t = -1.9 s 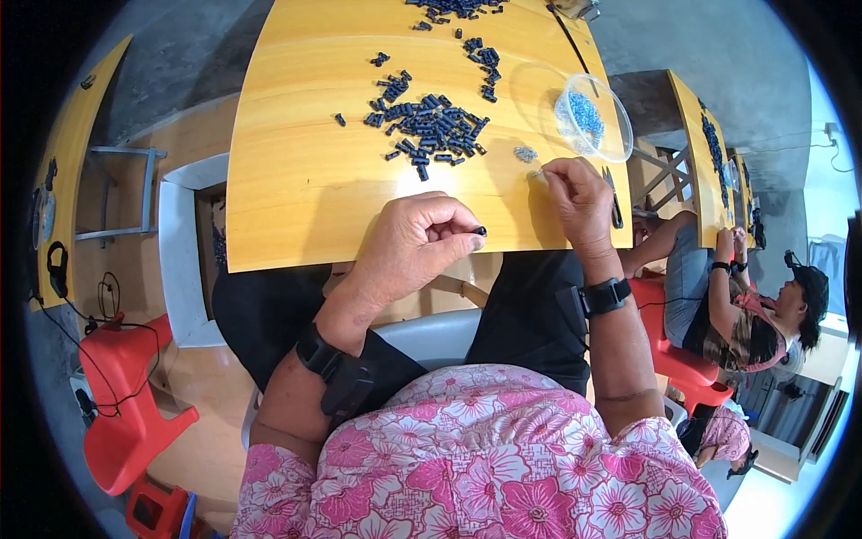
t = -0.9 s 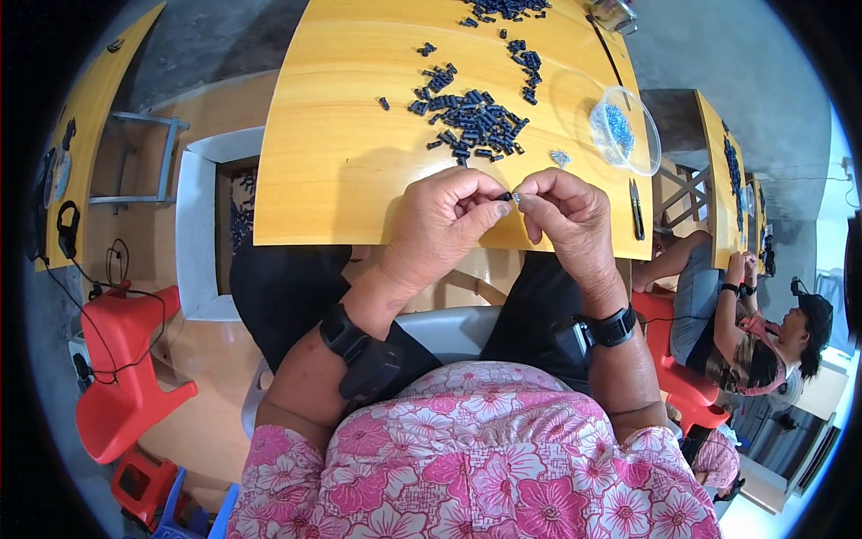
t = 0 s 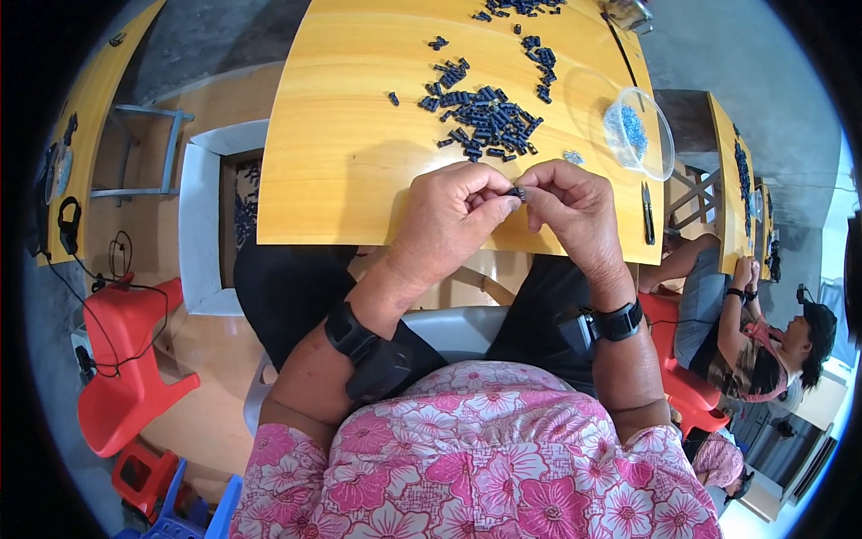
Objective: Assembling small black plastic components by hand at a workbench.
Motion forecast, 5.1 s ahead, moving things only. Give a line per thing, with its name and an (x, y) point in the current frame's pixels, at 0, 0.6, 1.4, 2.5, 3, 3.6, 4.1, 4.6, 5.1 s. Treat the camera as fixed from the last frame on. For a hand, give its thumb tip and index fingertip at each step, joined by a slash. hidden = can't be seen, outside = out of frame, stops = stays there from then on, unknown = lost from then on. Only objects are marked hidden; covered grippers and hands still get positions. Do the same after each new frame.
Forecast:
small black plastic cap: (513, 193) (505, 174) (502, 173) (488, 144) (457, 114) (453, 142) (475, 160) (476, 164) (479, 166)
tiny silver metal insert: (521, 193) (511, 174) hidden hidden hidden hidden hidden hidden hidden
left hand: (507, 204)/(505, 199) (503, 185)/(500, 183) (500, 185)/(503, 180) (490, 154)/(493, 152) (464, 119)/(482, 124) (454, 148)/(468, 156) (480, 166)/(482, 172) (482, 174)/(482, 176) (480, 176)/(481, 177)
right hand: (525, 191)/(520, 188) (521, 180)/(508, 165) (514, 182)/(507, 169) (525, 179)/(520, 162) (511, 228)/(503, 215) (529, 231)/(526, 226) (576, 181)/(578, 176) (582, 188)/(581, 186) (584, 191)/(578, 180)

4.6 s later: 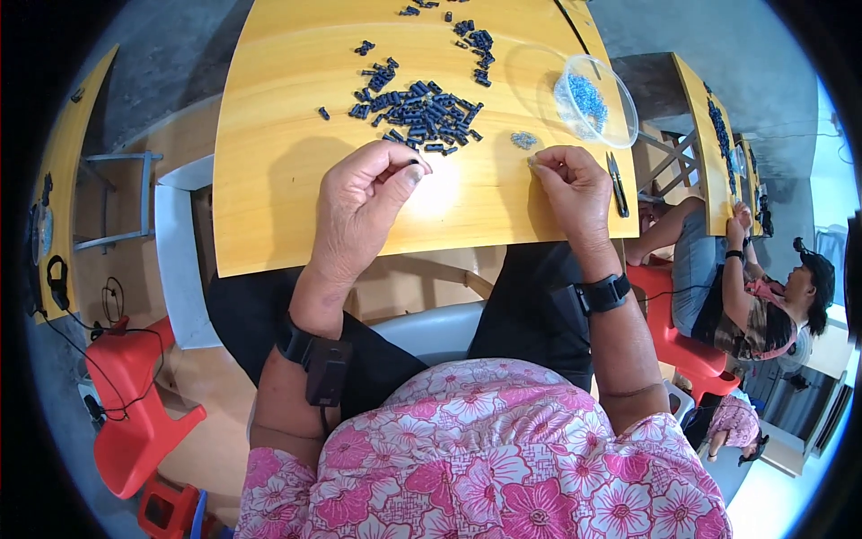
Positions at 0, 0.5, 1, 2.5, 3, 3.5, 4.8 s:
small black plastic cap: (412, 162) (417, 163) (418, 164) (453, 188) (451, 185) (387, 142) (360, 137)
left hand: (419, 172)/(421, 173) (419, 173)/(421, 175) (421, 175)/(423, 176) (446, 199)/(441, 197) (444, 196)/(436, 201) (397, 156)/(392, 156) (363, 145)/(363, 145)
right hand: (541, 167)/(541, 166) (543, 170)/(534, 159) (539, 177)/(531, 170) (464, 180)/(446, 174) (464, 197)/(447, 176) (486, 177)/(476, 152) (471, 158)/(467, 147)

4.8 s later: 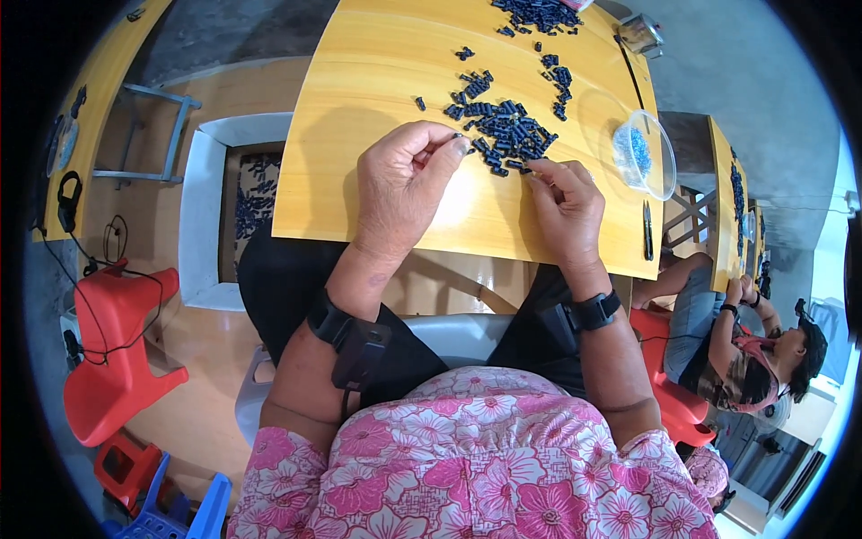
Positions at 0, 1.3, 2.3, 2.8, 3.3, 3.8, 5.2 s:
small black plastic cap: (458, 136) (506, 287) (609, 379) (597, 383) (595, 380) (582, 361) (564, 356)
black plastic tube housing: hidden hidden (627, 334) (618, 375) (608, 371) (598, 365) (581, 367)
left hand: (460, 145)/(457, 145) (504, 300)/(500, 299) (602, 392)/(600, 384) (586, 396)/(587, 388) (583, 390)/(582, 386) (567, 373)/(568, 369) (555, 374)/(546, 365)
right hand: (538, 181)/(537, 171) (537, 209)/(530, 197) (636, 335)/(633, 316) (628, 371)/(627, 362) (616, 370)/(616, 359) (608, 361)/(608, 353) (591, 361)/(588, 360)

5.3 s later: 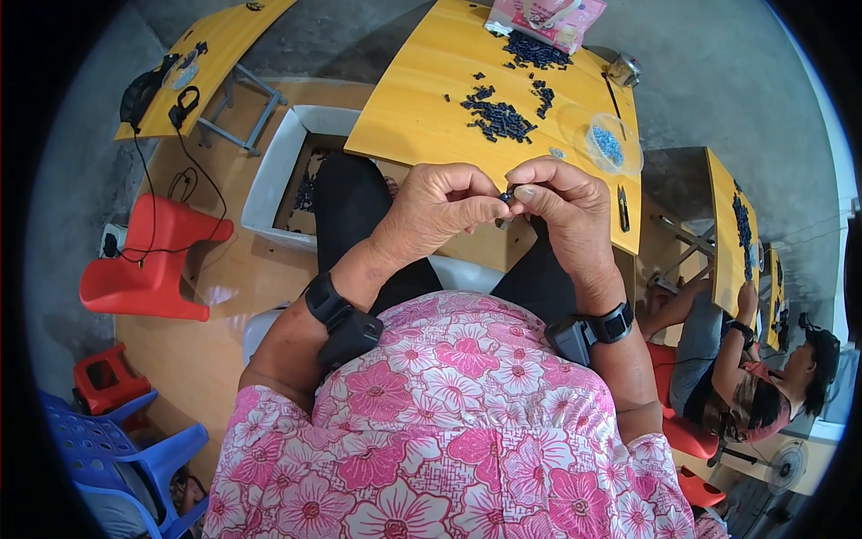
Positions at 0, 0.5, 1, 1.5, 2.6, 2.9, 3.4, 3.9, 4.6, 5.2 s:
small black plastic cap: (504, 198) (499, 196) (499, 197) (498, 199) (491, 192) (485, 193) (487, 194) (488, 192) (486, 202) (480, 205)
black plastic tube housing: (510, 191) (506, 192) (507, 191) (503, 195) (495, 189) (489, 192) (489, 193) (491, 192) (488, 197) (481, 203)
left hand: (498, 210)/(494, 210) (496, 207)/(490, 209) (495, 208)/(490, 207) (497, 209)/(490, 212) (488, 204)/(482, 205) (486, 203)/(483, 208) (484, 204)/(482, 207) (485, 200)/(486, 205) (483, 212)/(480, 217) (478, 214)/(475, 219)
right hand: (520, 191)/(512, 178) (519, 195)/(509, 182) (518, 194)/(508, 181) (517, 197)/(506, 184) (507, 190)/(498, 179) (501, 192)/(491, 182) (499, 195)/(491, 184) (500, 195)/(489, 184) (499, 189)/(483, 187) (491, 197)/(476, 195)

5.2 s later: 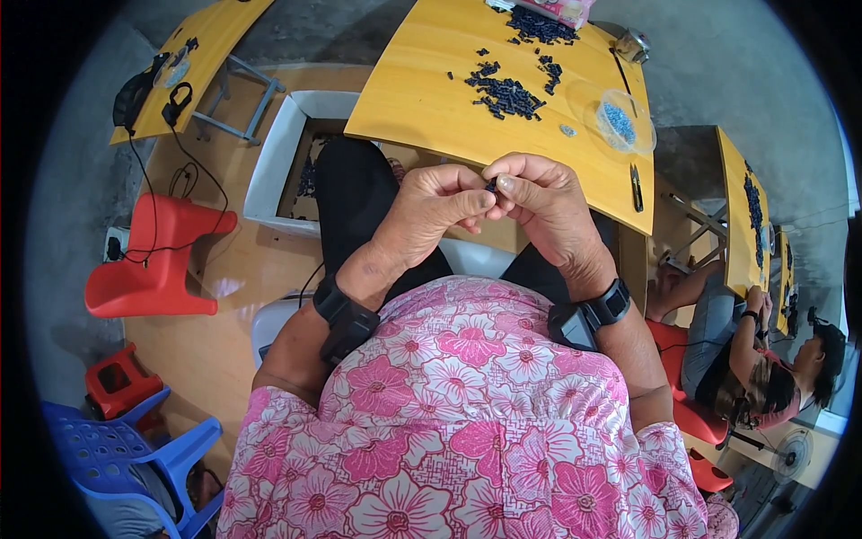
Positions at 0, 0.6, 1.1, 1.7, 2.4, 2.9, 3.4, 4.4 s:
small black plastic cap: (490, 187) (491, 189) (483, 170) (488, 180) (487, 186) (487, 190) (487, 185) (490, 183)
black plastic tube housing: (492, 185) (493, 186) (483, 167) (488, 178) stops
left hand: (488, 196)/(485, 202) (486, 195)/(492, 196) (481, 179)/(485, 177) (482, 189)/(483, 182) (483, 191)/(486, 198) (484, 196)/(486, 202) (484, 194)/(484, 197) (487, 195)/(491, 172)
right hand: (501, 178)/(486, 177) (502, 176)/(487, 172) (510, 158)/(488, 172) (497, 164)/(480, 194) (500, 176)/(480, 171) (495, 180)/(480, 180) (500, 176)/(486, 175) (500, 178)/(488, 197)

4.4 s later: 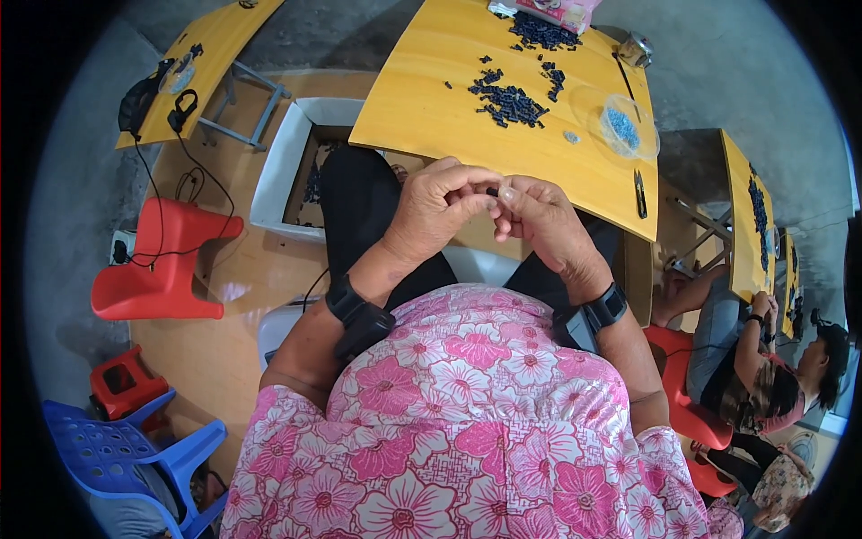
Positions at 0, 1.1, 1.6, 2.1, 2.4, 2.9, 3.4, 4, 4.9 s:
small black plastic cap: (492, 193) (496, 193) (497, 191) (501, 189) (637, 164) hidden hidden hidden hidden
black plastic tube housing: (492, 191) (496, 195) (498, 193) (501, 190) (636, 168) hidden hidden hidden hidden
black plastic tube housing: hidden hidden hidden hidden hidden hidden (502, 127) (502, 127) (502, 149)
left hand: (489, 204)/(493, 182) (513, 217)/(506, 177) (513, 214)/(508, 179) (514, 207)/(513, 173) (470, 199)/(479, 162) (452, 204)/(464, 184) (451, 195)/(463, 177) (439, 191)/(450, 173) (466, 187)/(475, 174)
right hand: (502, 187)/(490, 206) (498, 211)/(495, 190) (501, 208)/(496, 188) (505, 199)/(499, 182) (638, 181)/(632, 163) (657, 282)/(665, 275) (586, 202)/(583, 195) (510, 140)/(511, 131) (512, 157)/(510, 150)

